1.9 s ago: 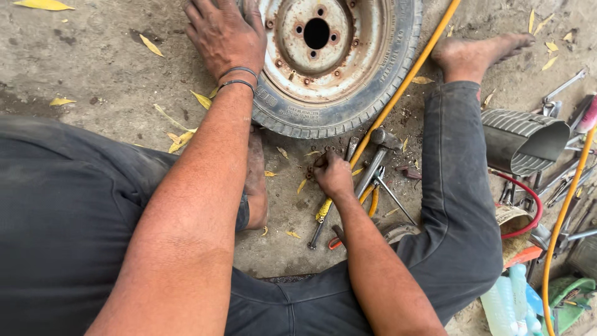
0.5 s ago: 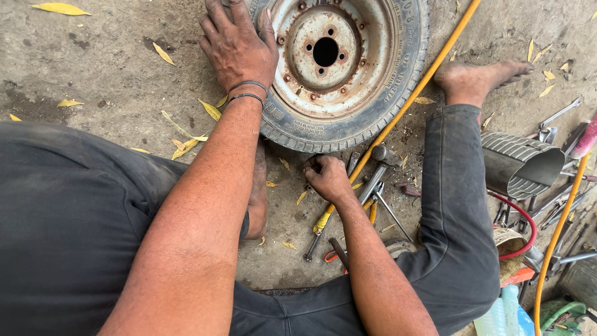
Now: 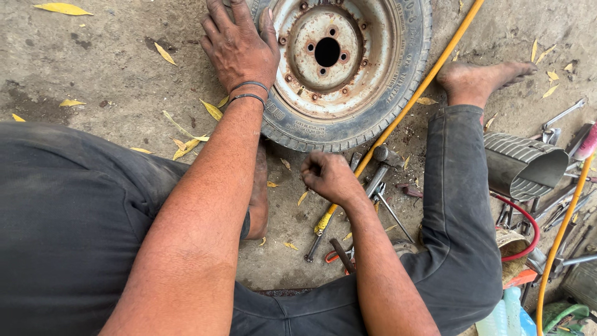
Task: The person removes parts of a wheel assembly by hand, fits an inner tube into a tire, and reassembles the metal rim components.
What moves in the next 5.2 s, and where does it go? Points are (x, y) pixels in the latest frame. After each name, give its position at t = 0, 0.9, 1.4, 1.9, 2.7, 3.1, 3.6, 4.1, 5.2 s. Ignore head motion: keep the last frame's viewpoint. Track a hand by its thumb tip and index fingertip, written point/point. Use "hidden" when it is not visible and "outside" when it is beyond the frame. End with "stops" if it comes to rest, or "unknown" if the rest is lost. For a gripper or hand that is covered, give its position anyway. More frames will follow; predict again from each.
small tire on rusty metal rim: (326, 53) (327, 50) (490, 122) (477, 153) (467, 150) (471, 149) stops
left hand: (269, 0)/outside outside (568, 115)/(518, 112) (474, 106)/(459, 105) (446, 158)/(436, 149) (480, 211)/(493, 160) (465, 220)/(474, 171) (415, 167)/(413, 161) (514, 144)/(501, 152)
right hand: (309, 174)/(308, 170) (388, 145)/(383, 137) outside/(559, 158) (587, 228)/(558, 186) (580, 219)/(538, 182) (559, 208)/(527, 178) (559, 206)/(526, 177) (564, 207)/(525, 175) (558, 204)/(522, 175)

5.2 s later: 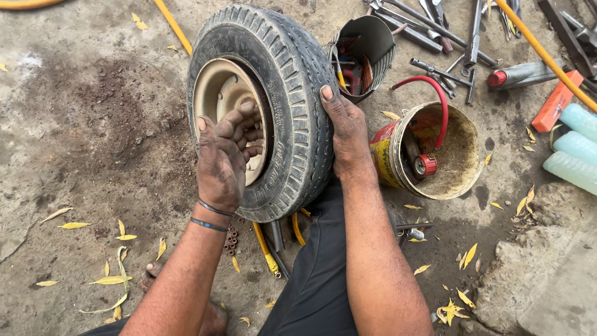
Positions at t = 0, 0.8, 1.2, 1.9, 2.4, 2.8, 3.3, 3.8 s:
small tire on rusty metal rim: (263, 112) (264, 113) (264, 113) (264, 112) (256, 109) (175, 141) (84, 171) (125, 181)
left hand: (197, 123)/(255, 107) (265, 183)/(259, 142) (255, 181)/(257, 161) (244, 175)/(249, 167) (242, 171)/(242, 158) (173, 144)/(125, 104) outside (8, 228)/(52, 212)
right hand: (327, 90)/(312, 89) (330, 90)/(312, 89) (331, 89)/(315, 90) (330, 88)/(314, 86) (315, 93)/(303, 89) (239, 130)/(220, 109) (232, 128)/(226, 125) (254, 151)/(256, 148)

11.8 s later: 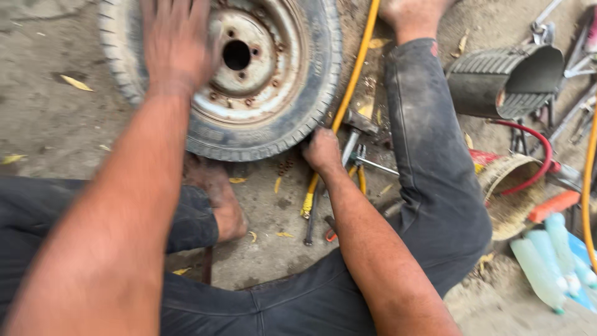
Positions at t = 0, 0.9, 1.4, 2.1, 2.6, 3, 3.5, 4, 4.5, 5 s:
small rusty nut: hidden hidden hidden hidden hidden (341, 124) (292, 49) (286, 49) (278, 48) (276, 53)
left hand: (213, 46)/outside (202, 60)/outside (203, 69)/(182, 11) (208, 69)/(188, 22) (207, 62)/outside (208, 68)/(182, 8) (202, 76)/(180, 15) (199, 75)/(176, 14) (198, 79)/(173, 16) (277, 67)/(274, 45)
right hand: (304, 139)/(312, 127) (317, 48)/(318, 43) (295, 51)/(300, 51) (320, 145)/(320, 142) (303, 155)/(299, 136) (339, 120)/(344, 118) (284, 53)/(291, 47) (278, 51)/(288, 49) (274, 56)/(282, 35) (290, 41)/(324, 8)

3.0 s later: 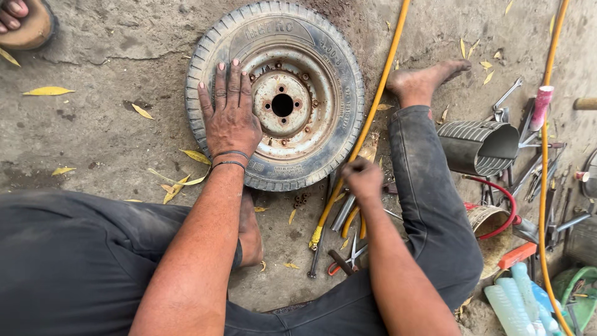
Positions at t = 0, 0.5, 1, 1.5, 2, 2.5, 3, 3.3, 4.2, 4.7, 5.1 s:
small rusty nut: (343, 169) (313, 103) (311, 101) (306, 100) (306, 102) stops
left hand: (251, 112)/(243, 66) (243, 118)/(239, 71) (241, 117)/(236, 70) (239, 120)/(233, 71) (305, 118)/(306, 100) (302, 114)/(303, 101) (299, 115)/(306, 102) (299, 114)/(304, 101) (301, 114)/(304, 101) (303, 113)/(305, 101) (304, 123)/(308, 108)
right hand: (347, 165)/(351, 164) (311, 108)/(317, 104) (307, 105)/(315, 105) (303, 108)/(311, 93) (317, 99)/(347, 79) (317, 99)/(347, 80) (318, 99)/(348, 79) (318, 98)/(349, 80) (318, 98)/(349, 79) (318, 98)/(349, 79) (349, 118)/(360, 114)

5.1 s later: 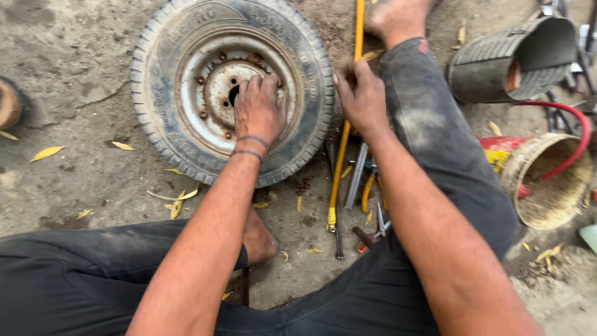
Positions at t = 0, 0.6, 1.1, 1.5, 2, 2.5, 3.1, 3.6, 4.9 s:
small rusty nut: hidden hidden hidden hidden (261, 123) (280, 116) stops
left hand: (282, 103)/(279, 86) (286, 200)/(290, 193) (313, 181)/(316, 176) (303, 192)/(308, 192) (257, 124)/(262, 120) (280, 118)/(281, 114) (278, 120)/(279, 112) stops
right hand: (330, 80)/(343, 71) (326, 162)/(328, 160) (313, 100)/(312, 98) (277, 103)/(280, 104) (281, 103)/(286, 107) (308, 103)/(328, 76) stops

